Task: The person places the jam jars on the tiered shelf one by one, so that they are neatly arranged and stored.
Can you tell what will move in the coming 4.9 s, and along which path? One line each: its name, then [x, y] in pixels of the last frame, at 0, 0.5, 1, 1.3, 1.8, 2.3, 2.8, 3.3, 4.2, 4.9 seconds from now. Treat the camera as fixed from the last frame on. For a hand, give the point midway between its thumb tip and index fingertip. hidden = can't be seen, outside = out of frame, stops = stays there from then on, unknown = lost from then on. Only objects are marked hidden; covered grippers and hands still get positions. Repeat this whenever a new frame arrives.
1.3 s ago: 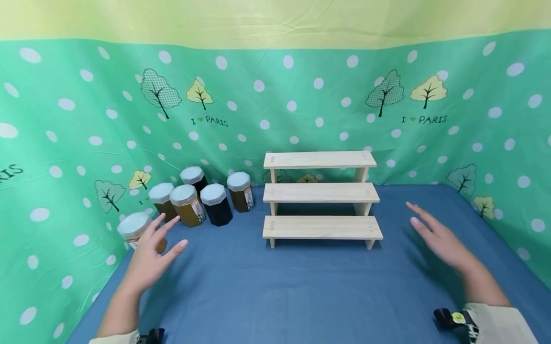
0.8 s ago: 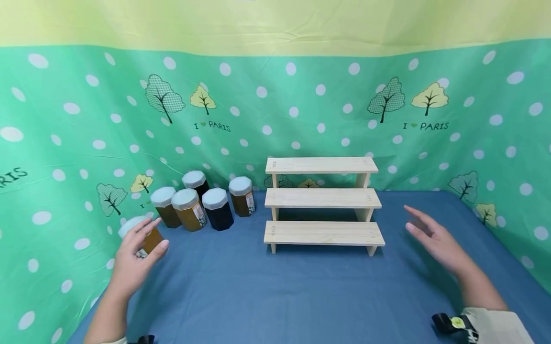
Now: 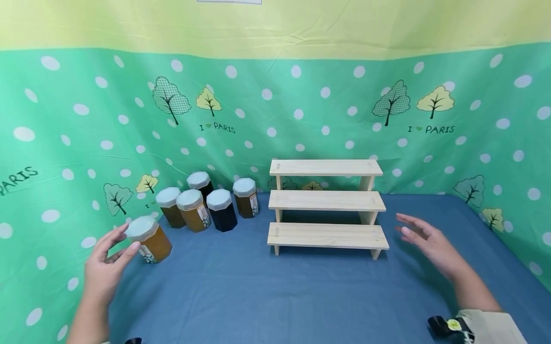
amber jam jar with pale lid: [149, 239] [149, 239] [149, 239] [149, 239] [149, 239] [149, 239] [157, 238] [161, 239] [171, 241] [189, 236]
left hand: [124, 235] [122, 236] [127, 236] [129, 235] [130, 229] [134, 228] [140, 228] [145, 228] [154, 231] [172, 225]
right hand: [400, 224] [390, 231] [383, 237] stops

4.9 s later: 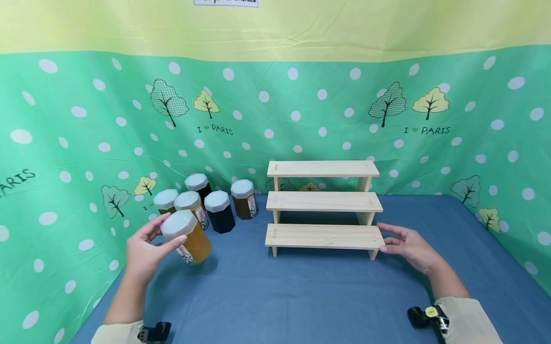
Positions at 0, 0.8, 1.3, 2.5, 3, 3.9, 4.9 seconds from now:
amber jam jar with pale lid: [186, 237] [210, 223] [224, 215] [271, 190] [294, 178] [332, 152] [336, 149]
left hand: [170, 226] [196, 209] [213, 200] [263, 173] [288, 158] [330, 132] [334, 131]

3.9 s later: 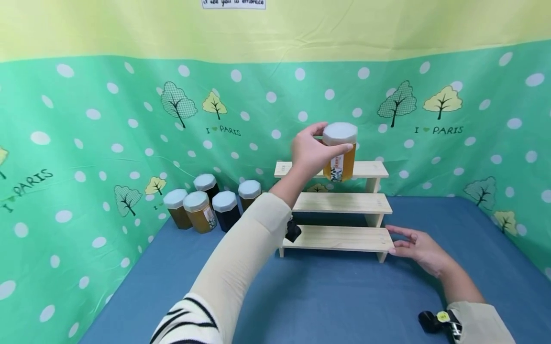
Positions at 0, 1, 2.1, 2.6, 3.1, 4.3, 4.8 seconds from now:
amber jam jar with pale lid: [339, 152] [344, 149] [348, 148] stops
left hand: [337, 132] [342, 131] [340, 143] [342, 149] [331, 157] [304, 191] [289, 202]

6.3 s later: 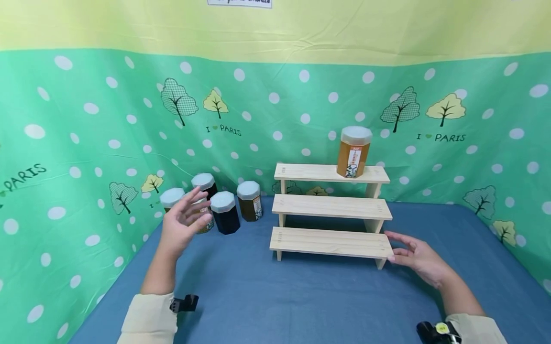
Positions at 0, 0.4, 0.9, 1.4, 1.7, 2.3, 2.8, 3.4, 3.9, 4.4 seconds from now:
olive-brown jam jar with pale lid: [174, 204] [174, 204] [174, 204] [174, 204] [174, 204] [177, 207] [176, 209] [171, 220] [172, 229] [173, 235]
left hand: [198, 202] [172, 206] [160, 207] [159, 204] [160, 201] [164, 198] [164, 199] [156, 210] [157, 218] [161, 225]

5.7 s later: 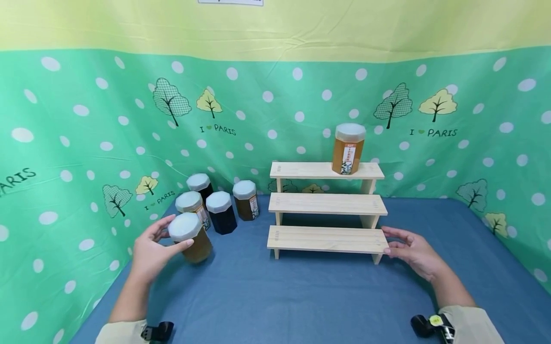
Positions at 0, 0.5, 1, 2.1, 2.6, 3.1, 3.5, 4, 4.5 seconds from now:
olive-brown jam jar with pale lid: [191, 238] [203, 233] [214, 229] [235, 217] [243, 212] [255, 202] [266, 193] [274, 182] [284, 169]
left hand: [177, 227] [191, 223] [202, 217] [226, 205] [234, 199] [247, 189] [257, 179] [267, 167] [278, 153]

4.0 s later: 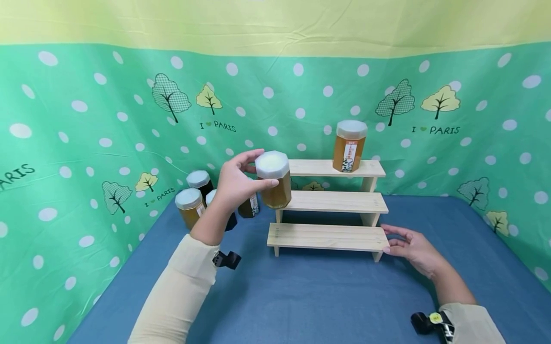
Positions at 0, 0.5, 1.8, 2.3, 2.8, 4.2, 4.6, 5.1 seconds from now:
olive-brown jam jar with pale lid: [275, 180] [284, 167] [304, 147] stops
left hand: [267, 165] [278, 150] [302, 130] [299, 130] [290, 143] [254, 172] [234, 174] [205, 177]

